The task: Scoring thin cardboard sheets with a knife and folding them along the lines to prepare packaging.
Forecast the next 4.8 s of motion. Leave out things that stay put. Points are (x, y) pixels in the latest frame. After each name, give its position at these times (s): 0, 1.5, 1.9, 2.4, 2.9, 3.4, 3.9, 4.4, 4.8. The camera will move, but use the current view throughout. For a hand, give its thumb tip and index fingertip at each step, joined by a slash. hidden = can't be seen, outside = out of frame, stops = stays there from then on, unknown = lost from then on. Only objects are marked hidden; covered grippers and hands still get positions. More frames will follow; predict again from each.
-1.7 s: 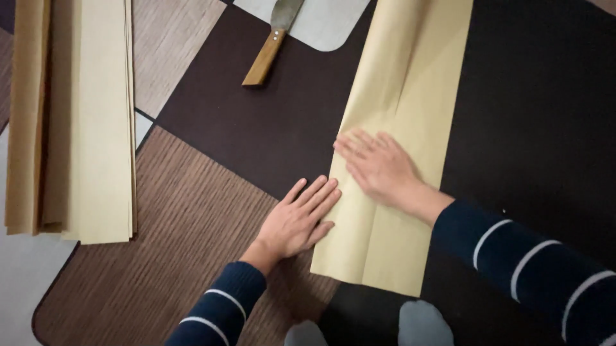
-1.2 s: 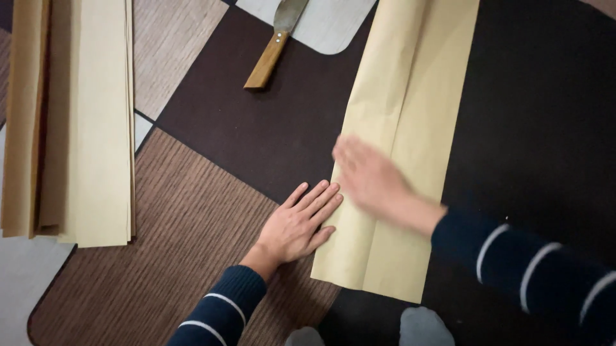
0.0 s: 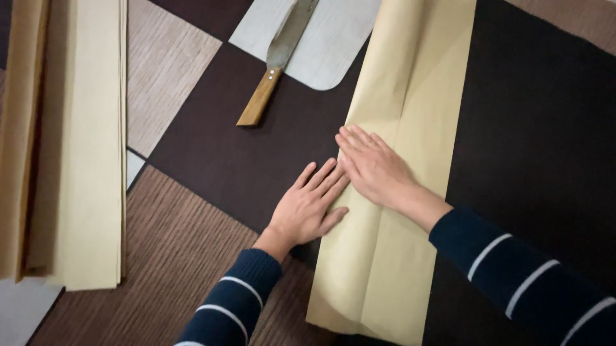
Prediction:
wide tan cardboard sheet: (398, 163) (398, 139) (393, 142) (395, 138) (391, 140) stops
right hand: (345, 160)/(337, 137) (331, 106)/(346, 68) (331, 88)/(347, 53) (332, 80)/(351, 45) (337, 45)/(358, 12) (335, 49)/(356, 16) (339, 19)/outside (343, 14)/outside (332, 85)/(349, 55)

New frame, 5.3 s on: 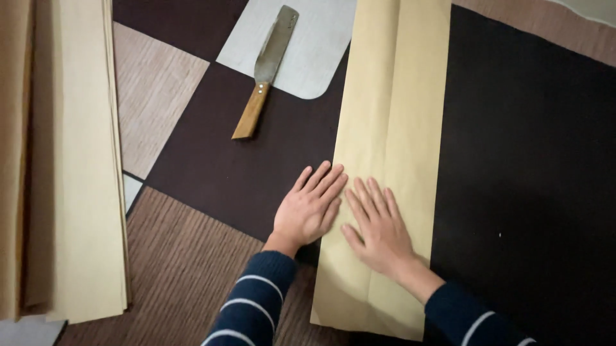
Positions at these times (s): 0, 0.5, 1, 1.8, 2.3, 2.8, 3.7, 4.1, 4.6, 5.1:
knife with wooden handle: (264, 81) (263, 85) (250, 230) outside outside outside outside outside outside outside
wide tan cardboard sheet: (387, 144) (389, 157) (374, 154) (373, 177) (369, 186) (369, 186) (366, 183) (366, 182) (364, 182) (363, 188)
left hand: (337, 200)/(345, 173) (263, 130)/(260, 93) (263, 264)/(250, 243) outside outside outside outside outside outside outside
right hand: (344, 227)/(347, 191) (345, 241)/(348, 203) (331, 219)/(329, 193) (320, 238)/(323, 197) (320, 238)/(320, 197) (319, 240)/(320, 198) (319, 240)/(321, 198) (319, 240)/(321, 198) (320, 246)/(321, 204) (319, 258)/(319, 214)

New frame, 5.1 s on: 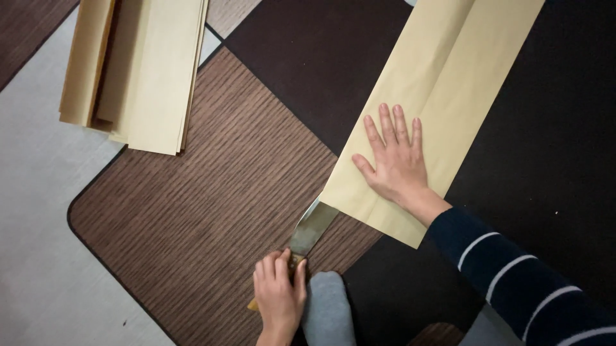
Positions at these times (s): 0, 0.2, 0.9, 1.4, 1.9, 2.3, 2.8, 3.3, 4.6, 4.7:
knife with wooden handle: (301, 249) (307, 240) (301, 245) (304, 238) (306, 227) (308, 219) (309, 215) (315, 201) (323, 178) (325, 174)
left hand: (304, 264)/(289, 252) (310, 253)/(296, 242) (304, 259)/(289, 247) (307, 250)/(292, 240) (309, 239)/(295, 228) (311, 230)/(297, 218) (311, 228)/(297, 215) (316, 214)/(304, 200) (322, 192)/(311, 180) (328, 189)/(314, 177)

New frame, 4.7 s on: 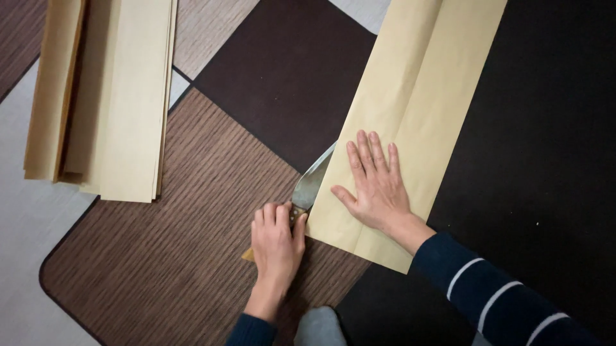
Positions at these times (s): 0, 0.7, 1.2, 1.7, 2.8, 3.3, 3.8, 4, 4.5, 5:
knife with wooden handle: (302, 203) (307, 177) (307, 177) (300, 182) (308, 162) (310, 156) (319, 124) (323, 113) (327, 109) (335, 86)
wide tan cardboard sheet: (404, 115) (407, 105) (405, 96) (404, 105) (407, 94) (412, 92) (415, 88) (413, 84) (414, 89) (416, 83)
left hand: (306, 216)/(292, 206) (333, 207)/(337, 185) (337, 215)/(332, 190) (300, 195)/(283, 177) (307, 174)/(293, 161) (310, 171)/(296, 157) (318, 139)/(306, 125) (326, 131)/(312, 116) (330, 124)/(316, 112) (337, 104)/(323, 89)
right hand: (333, 189)/(351, 144) (339, 183)/(348, 141) (364, 69)/(377, 34) (363, 67)/(382, 26) (370, 61)/(384, 25) (372, 60)/(390, 23) (373, 59)/(396, 16) stops

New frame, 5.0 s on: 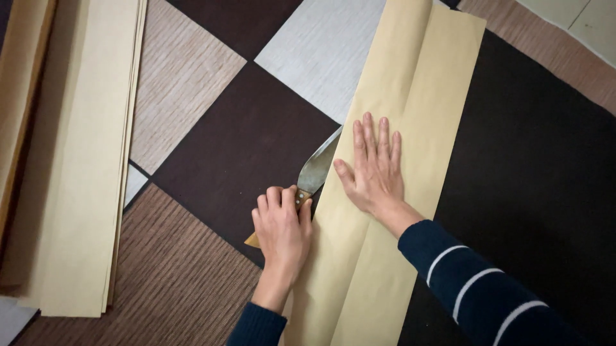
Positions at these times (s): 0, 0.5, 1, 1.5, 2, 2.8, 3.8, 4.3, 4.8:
knife with wooden handle: (307, 186) (314, 158) (317, 152) (319, 128) (322, 104) (330, 66) (328, 45) (274, 134) (276, 140)
wide tan cardboard sheet: (384, 183) (386, 178) (388, 169) (387, 159) (384, 151) (385, 138) (385, 136) (388, 173) (389, 200)
left hand: (310, 204)/(296, 190) (316, 174)/(302, 161) (321, 167)/(307, 154) (323, 141)/(309, 127) (326, 118)/(313, 104) (330, 72)/(321, 65) (337, 56)/(322, 49) (280, 158)/(260, 136) (354, 340)/(312, 290)
right hand: (338, 162)/(358, 123) (335, 161)/(357, 122) (334, 161)/(355, 122) (331, 159)/(351, 120) (328, 163)/(346, 121) (324, 162)/(345, 116) (320, 159)/(341, 122) (341, 157)/(355, 155) (365, 139)/(363, 153)

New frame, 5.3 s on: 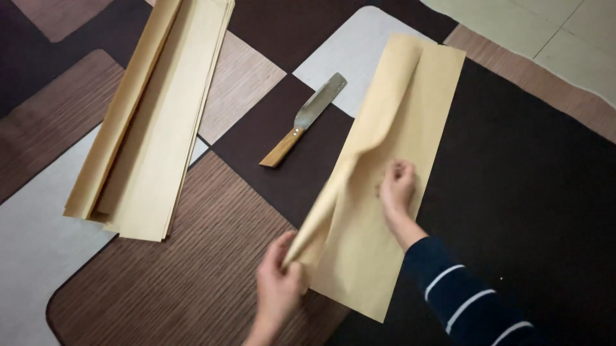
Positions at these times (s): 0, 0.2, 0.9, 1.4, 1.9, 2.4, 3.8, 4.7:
wide tan cardboard sheet: (392, 183) (392, 183) (392, 183) (392, 183) (392, 183) (392, 183) (366, 159) (359, 182)
narrow curled tan cardboard strip: (358, 154) (344, 166) (244, 156) (129, 107) (133, 99) (115, 108) stops
left hand: (294, 269)/(294, 234) (282, 292)/(289, 269) (199, 305)/(191, 297) (77, 224)/(78, 226) (71, 185)/(62, 188) (173, 162)/(142, 147) (344, 240)/(347, 215) (323, 261)/(333, 229)
right hand: (392, 164)/(394, 164) (366, 163)/(348, 171) (248, 166)/(252, 142) (198, 190)/(215, 169) (251, 190)/(261, 175) (354, 199)/(350, 182) (365, 193)/(364, 201) (369, 209)/(374, 211)

